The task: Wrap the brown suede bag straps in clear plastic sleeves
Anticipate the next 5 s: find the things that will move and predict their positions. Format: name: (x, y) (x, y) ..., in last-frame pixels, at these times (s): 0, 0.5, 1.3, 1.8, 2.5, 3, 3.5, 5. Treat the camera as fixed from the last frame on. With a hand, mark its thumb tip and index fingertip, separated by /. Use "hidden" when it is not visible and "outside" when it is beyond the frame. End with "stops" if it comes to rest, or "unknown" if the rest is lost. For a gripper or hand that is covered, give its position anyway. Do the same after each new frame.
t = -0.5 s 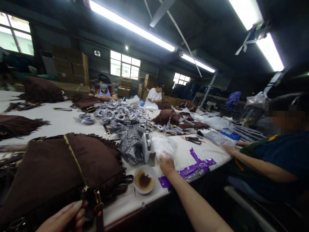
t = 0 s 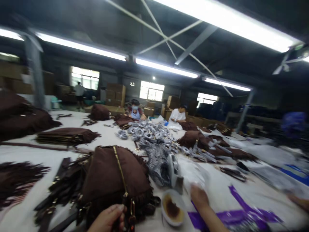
brown suede fringed bag with strap: (117, 175) (118, 176) (110, 177) (111, 176) (111, 178) (110, 176) (111, 175) (107, 173)
short clear plastic sleeve: hidden hidden (128, 215) (134, 225) outside outside (117, 216) (114, 216)
left hand: (126, 207)/(122, 211) (131, 207)/(126, 213) (128, 207)/(130, 207) (124, 206)/(126, 215) (128, 204)/(122, 215) (120, 213)/(120, 222) (120, 197)/(119, 207) (116, 207)/(117, 214)

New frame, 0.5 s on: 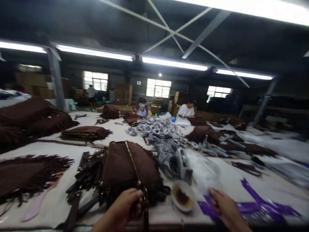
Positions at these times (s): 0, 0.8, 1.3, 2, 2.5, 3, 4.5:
brown suede fringed bag with strap: (130, 166) (123, 166) (125, 166) (125, 167) (124, 166) (124, 165) (121, 164)
short clear plastic sleeve: hidden (142, 198) (147, 207) (141, 229) (138, 213) (132, 199) (130, 199)
left hand: (143, 192)/(140, 197) (141, 192)/(143, 192) (137, 191)/(139, 198) (141, 189)/(136, 198) (135, 196)/(135, 204) (133, 183)/(133, 192) (131, 192)/(132, 198)

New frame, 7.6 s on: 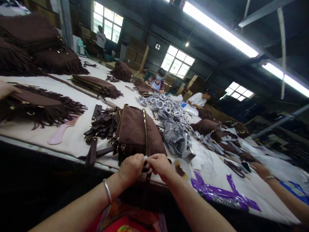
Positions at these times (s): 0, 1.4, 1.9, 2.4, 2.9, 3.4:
short clear plastic sleeve: (145, 162) (146, 166) (147, 166) (147, 167) (141, 167) (144, 170)
left hand: (143, 161)/(142, 164) (150, 163)/(146, 173) (149, 164)/(145, 174) (149, 164)/(146, 173) (146, 163)/(142, 175) (144, 173)/(146, 178)
right hand: (147, 160)/(146, 164) (155, 171)/(153, 174) (152, 167)/(149, 173) (151, 170)/(150, 174) (141, 168)/(143, 174) (147, 170)/(144, 170)

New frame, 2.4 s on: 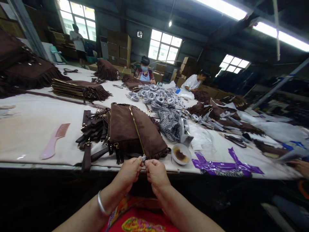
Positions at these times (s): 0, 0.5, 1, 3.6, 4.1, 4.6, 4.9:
short clear plastic sleeve: (143, 159) (138, 161) (141, 163) (135, 150) stops
long clear plastic sleeve: hidden hidden hidden hidden (172, 138) (156, 166) (153, 170)
left hand: (142, 157)/(142, 165) (139, 156)/(139, 168) (140, 166)/(143, 170) (148, 157)/(145, 164) (153, 161)/(151, 162) (152, 163)/(151, 165) (152, 168)/(148, 167)
right hand: (146, 161)/(146, 165) (137, 161)/(140, 167) (142, 162)/(140, 163) unknown

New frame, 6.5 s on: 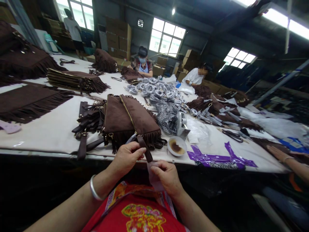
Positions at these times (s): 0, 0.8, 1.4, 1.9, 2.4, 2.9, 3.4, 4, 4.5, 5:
long clear plastic sleeve: (154, 177) (156, 175) (154, 176) (153, 178) (153, 183) (151, 182) (154, 187) (151, 184) (143, 182) (143, 181)
left hand: (146, 149)/(143, 156) (147, 155)/(146, 159) (146, 154)/(147, 157) (147, 158)/(148, 161) (150, 164)/(150, 159) (151, 164)/(148, 164) (151, 169)/(152, 170) (149, 168)/(152, 170) (147, 166)/(147, 170) (149, 165)/(147, 166)
right hand: (152, 168)/(152, 170) (152, 168)/(150, 170) (152, 167)/(150, 171) (149, 165)/(148, 159) (149, 162)/(152, 154) (152, 158)/(149, 163) (154, 152)/(151, 157) (154, 151)/(149, 158) unknown

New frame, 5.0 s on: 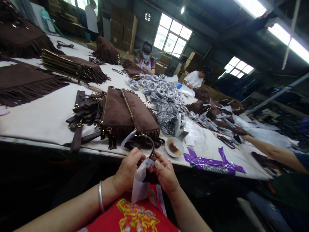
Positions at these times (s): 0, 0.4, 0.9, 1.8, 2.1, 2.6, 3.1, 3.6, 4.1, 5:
brown suede fringed bag with strap: (128, 113) (129, 113) (127, 113) (127, 113) (129, 113) (131, 115) (134, 114) (134, 115) (131, 115) (128, 113)
long clear plastic sleeve: (141, 181) (139, 186) (152, 174) (140, 171) (151, 171) (144, 152) (149, 155) (150, 171) (156, 178) (154, 176)
left hand: (147, 165)/(145, 166) (144, 161)/(144, 163) (140, 151)/(141, 153) (145, 149)/(145, 154) (144, 148)/(144, 151) (141, 143)/(142, 140) (145, 146)/(144, 149) (139, 146)/(138, 148) (145, 146)/(146, 144) (141, 145)/(141, 148)
right hand: (157, 160)/(154, 153) (152, 164)/(151, 165) (152, 148)/(150, 149) (147, 157)/(143, 162) (145, 155)/(144, 160) (149, 157)/(148, 157) (150, 157)/(148, 152) (148, 164)/(145, 168) (151, 167)/(152, 171) (150, 167)/(147, 170)

